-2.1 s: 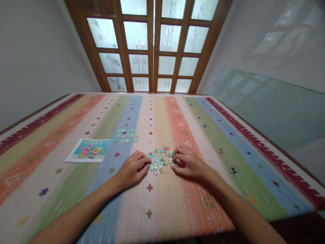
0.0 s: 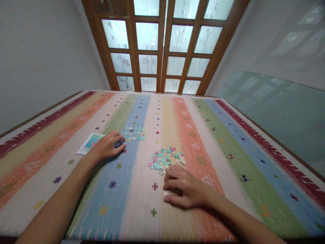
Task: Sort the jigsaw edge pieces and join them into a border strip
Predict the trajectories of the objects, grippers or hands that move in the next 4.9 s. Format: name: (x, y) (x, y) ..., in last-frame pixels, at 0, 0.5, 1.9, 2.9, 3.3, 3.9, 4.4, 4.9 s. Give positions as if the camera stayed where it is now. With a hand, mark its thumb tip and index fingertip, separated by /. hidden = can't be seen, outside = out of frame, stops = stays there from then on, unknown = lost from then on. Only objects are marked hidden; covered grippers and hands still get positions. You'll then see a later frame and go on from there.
cream-backed jigsaw piece: (166, 194) (167, 194) (168, 170) (169, 172) stops
light blue patterned jigsaw piece: hidden hidden (154, 162) (127, 142) (127, 142) (125, 142) (123, 144) (122, 143)
left hand: (125, 145)/(124, 144) (122, 144)/(124, 140) (156, 167)/(160, 158) (129, 145)/(129, 140) (129, 145)/(130, 140) (129, 145)/(127, 138) (130, 144)/(129, 138) (152, 162)/(154, 158)
right hand: (166, 200)/(166, 195) (168, 197)/(168, 196) (174, 176)/(166, 174) (187, 166)/(181, 167) (187, 166)/(181, 168) (187, 165)/(181, 166) (188, 157)/(185, 159) (178, 163)/(179, 164)

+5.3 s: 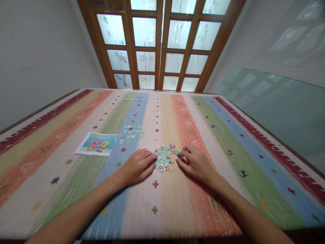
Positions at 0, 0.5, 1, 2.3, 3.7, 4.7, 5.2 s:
green and yellow jigsaw piece: (179, 157) (176, 157) (168, 168) (129, 142) (130, 142) (127, 142) (127, 142)
teal jigsaw piece: hidden hidden hidden (178, 156) (183, 157) (167, 171) (133, 142)
left hand: (155, 164)/(158, 161) (155, 163)/(160, 160) (168, 175)/(166, 168) (134, 143)/(132, 145) (134, 143)/(134, 142) (163, 173)/(168, 170) (140, 142)/(136, 144)
right hand: (178, 159)/(178, 159) (180, 157)/(180, 161) (171, 165)/(172, 170) (179, 156)/(180, 161) (186, 157)/(185, 160) (170, 170)/(170, 175) (180, 156)/(180, 161)

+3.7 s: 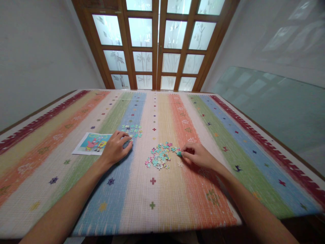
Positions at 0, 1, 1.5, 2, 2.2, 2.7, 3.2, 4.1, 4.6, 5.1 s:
teal jigsaw piece: (179, 154) (163, 167) (131, 141) stops
turquoise jigsaw piece: hidden hidden (173, 150) (173, 150) (178, 154) (179, 154) (179, 155) (165, 166) (162, 165) (137, 145)
left hand: (132, 142)/(132, 141) (160, 170)/(164, 167) (138, 141)/(133, 143) (138, 143)/(132, 146) (138, 143)/(132, 145) (135, 143)/(133, 141) (135, 143)/(135, 143) (161, 170)/(163, 167) (160, 168)/(161, 167) (140, 144)/(140, 146)
right hand: (182, 154)/(182, 157) (167, 166)/(167, 172) (176, 153)/(177, 158) (177, 152)/(178, 157) (177, 151)/(179, 156) (180, 159)/(179, 153) (181, 157)/(182, 156) (169, 166)/(166, 167) (167, 168)/(163, 168) (172, 160)/(167, 158)

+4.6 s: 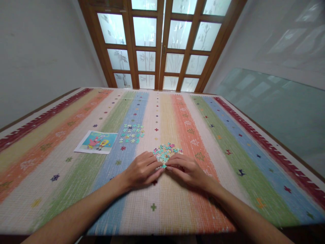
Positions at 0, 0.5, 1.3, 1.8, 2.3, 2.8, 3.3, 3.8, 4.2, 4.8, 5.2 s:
turquoise jigsaw piece: (164, 166) (139, 145) (138, 143) (137, 142) hidden hidden hidden (138, 141) stops
teal patterned jigsaw piece: hidden hidden hidden hidden (176, 151) (177, 152) (179, 153) (178, 156) (177, 163) (170, 162) (167, 163)
left hand: (162, 169)/(163, 168) (142, 144)/(142, 146) (142, 143)/(141, 143) (142, 142)/(140, 144) (146, 145)/(145, 144) (152, 155)/(153, 152) (152, 155)/(154, 153) (154, 155)/(157, 151) (155, 157)/(159, 153) (167, 172)/(168, 166) (167, 172)/(167, 168)
right hand: (169, 169)/(165, 169) (174, 162)/(169, 159) (178, 158)/(173, 156) (181, 155)/(176, 154) (182, 153)/(179, 150) (180, 155)/(179, 155) (182, 152)/(181, 155) (178, 154)/(178, 156) (177, 160)/(173, 157) (170, 164)/(171, 161) (168, 165)/(170, 165)

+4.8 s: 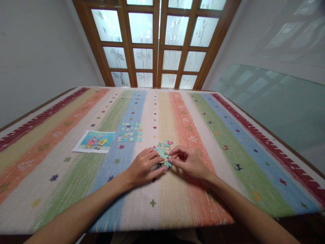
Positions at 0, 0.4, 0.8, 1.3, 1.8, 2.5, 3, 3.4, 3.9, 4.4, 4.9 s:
teal patterned jigsaw piece: (168, 159) (166, 160) (151, 154) (119, 144) stops
dark patterned jigsaw piece: hidden hidden hidden (178, 149) (179, 148) (174, 149) (168, 156) (163, 162) (151, 153) (126, 145) (125, 145)
left hand: (165, 168)/(166, 163) (166, 168)/(165, 165) (152, 157)/(151, 156) (119, 146)/(116, 146) (118, 148)/(116, 147) (135, 149)/(131, 154) (158, 159)/(158, 153) (161, 164)/(162, 159) (150, 156)/(152, 153) (123, 146)/(126, 146) (125, 148)/(123, 147)
right hand: (168, 161)/(169, 158) (166, 162)/(168, 162) (170, 157)/(170, 158) (179, 147)/(180, 150) (181, 148)/(180, 148) (177, 150)/(177, 153) (171, 154)/(170, 157) (167, 159)/(168, 164) (169, 157)/(168, 159) (172, 155)/(170, 157) (173, 154)/(172, 156)

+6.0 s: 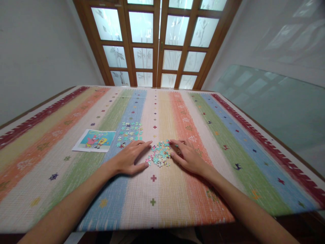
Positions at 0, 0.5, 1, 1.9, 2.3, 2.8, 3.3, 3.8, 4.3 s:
pale multicolored jigsaw piece: hidden hidden hidden (180, 150) (175, 155) (177, 151) (167, 160) stops
left hand: (147, 164)/(152, 145) (148, 166)/(155, 147) (148, 166)/(157, 149) (148, 163)/(156, 149) (148, 160)/(155, 149) (149, 159)/(156, 150) (154, 167)/(160, 158) (160, 176)/(167, 160) (162, 169)/(165, 161)
right hand: (172, 153)/(169, 143) (174, 152)/(171, 146) (170, 158)/(166, 151) (182, 147)/(180, 149) (176, 157)/(175, 157) (179, 151)/(177, 152) (172, 163)/(166, 164) (172, 163)/(165, 163) (172, 164)/(168, 165)

